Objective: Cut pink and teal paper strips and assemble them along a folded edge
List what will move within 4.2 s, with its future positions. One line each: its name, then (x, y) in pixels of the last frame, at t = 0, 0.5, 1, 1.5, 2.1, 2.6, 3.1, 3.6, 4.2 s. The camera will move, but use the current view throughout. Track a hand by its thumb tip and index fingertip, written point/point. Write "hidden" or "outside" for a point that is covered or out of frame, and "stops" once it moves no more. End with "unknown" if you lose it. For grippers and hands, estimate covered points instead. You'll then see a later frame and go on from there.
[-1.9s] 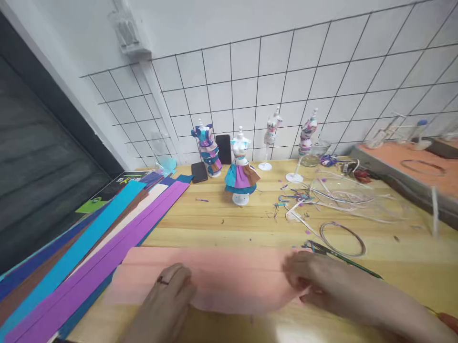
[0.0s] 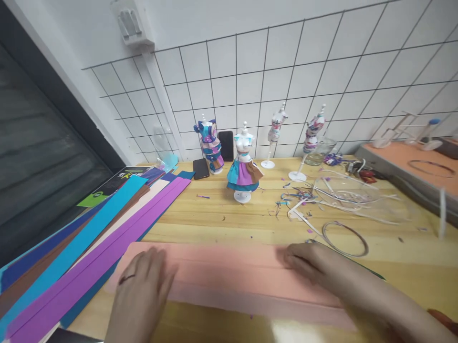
pink paper sheet: (222, 276) (220, 277) (220, 276) (216, 281) (221, 276) (211, 272) (210, 272) (215, 264) (231, 230)
left hand: (173, 269)/(167, 254) (231, 322)/(232, 272) (234, 336)/(236, 278) (164, 278)/(162, 250) (200, 302)/(200, 262) (207, 303)/(207, 266) (208, 302)/(208, 263) (209, 291)/(208, 255) (233, 249)/(226, 224)
right hand: (289, 260)/(302, 278) (269, 263)/(267, 266) (260, 273)/(250, 269) (261, 277)/(251, 274) (255, 276)/(250, 276) (216, 309)/(210, 277) (306, 309)/(294, 265) (281, 240)/(281, 242) (268, 232)/(263, 211)

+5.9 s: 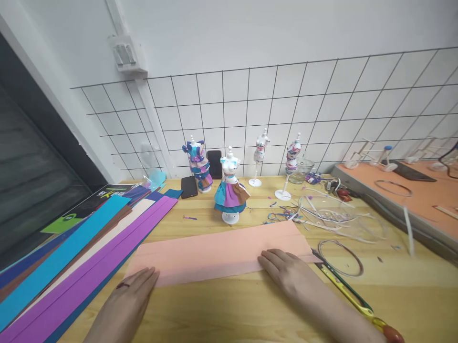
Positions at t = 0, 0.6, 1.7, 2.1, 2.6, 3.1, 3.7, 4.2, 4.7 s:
left hand: (144, 292)/(159, 276) (156, 280)/(166, 267) (149, 282)/(166, 260) (152, 284)/(175, 259) (167, 286)/(190, 257) (171, 283)/(174, 255) (188, 275)/(180, 250) (200, 278)/(196, 249) unknown
right hand: (273, 267)/(261, 264) (274, 262)/(262, 261) (269, 264)/(256, 249) (268, 265)/(247, 250) (271, 265)/(250, 250) (271, 266)/(250, 251) (271, 266)/(250, 252) (272, 266)/(250, 251) (276, 265)/(254, 248)

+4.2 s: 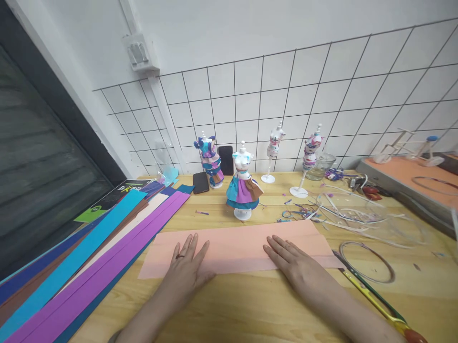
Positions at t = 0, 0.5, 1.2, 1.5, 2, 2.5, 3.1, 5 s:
pink paper sheet: (236, 249) (235, 249) (235, 249) (234, 248) (233, 249) (230, 249) (230, 249) (215, 253)
right hand: (287, 264)/(264, 248) (291, 264)/(267, 245) (292, 265)/(269, 246) (266, 279)/(256, 248) (273, 266)/(279, 239) (270, 274)/(270, 244) (288, 249)/(284, 235) (297, 253)/(286, 243)

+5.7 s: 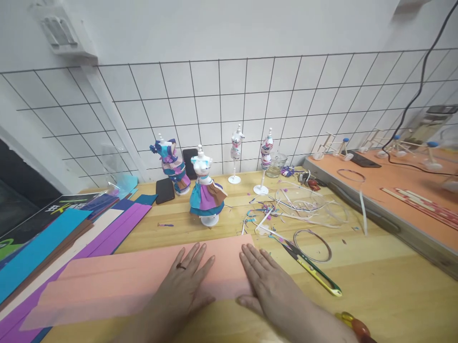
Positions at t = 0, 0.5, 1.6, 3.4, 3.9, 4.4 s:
pink paper sheet: (150, 281) (153, 279) (172, 277) (150, 285) (122, 332) (89, 320)
left hand: (209, 299)/(214, 258) (211, 300)/(215, 259) (99, 265)/(73, 262) unknown
right hand: (237, 300)/(238, 256) (233, 307)/(234, 260) (238, 305)/(236, 263) (246, 260)/(238, 248) outside outside/(214, 288)

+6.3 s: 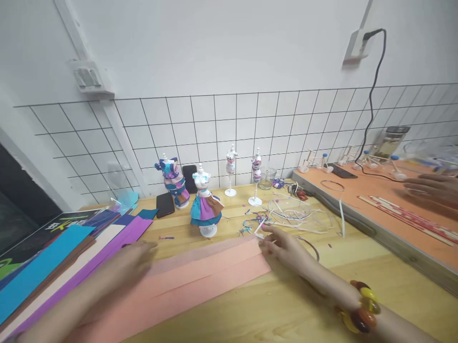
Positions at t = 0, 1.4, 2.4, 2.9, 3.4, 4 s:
pink paper sheet: (179, 284) (178, 272) (179, 274) (180, 270) (179, 270) (181, 273)
yellow and black utility knife: hidden (292, 228) (277, 243) (277, 246) (268, 249) (268, 249)
left hand: (156, 259)/(166, 245) (230, 247)/(232, 238) (230, 239)/(231, 248) stops
right hand: (266, 243)/(261, 233) (291, 225)/(283, 220) (275, 247)/(266, 239) (271, 250)/(271, 245) (265, 254)/(264, 247) (264, 256)/(262, 248)

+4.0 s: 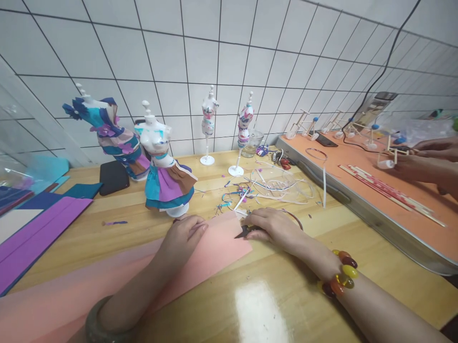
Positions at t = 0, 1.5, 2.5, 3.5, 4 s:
pink paper sheet: (129, 281) (125, 284) (121, 289) (100, 299) (98, 302)
yellow and black utility knife: (250, 230) (247, 234) (245, 237) stops
right hand: (246, 239)/(243, 227) (241, 242)/(243, 234) (238, 244)/(241, 235) (238, 247)/(240, 238) (236, 247)/(245, 241)

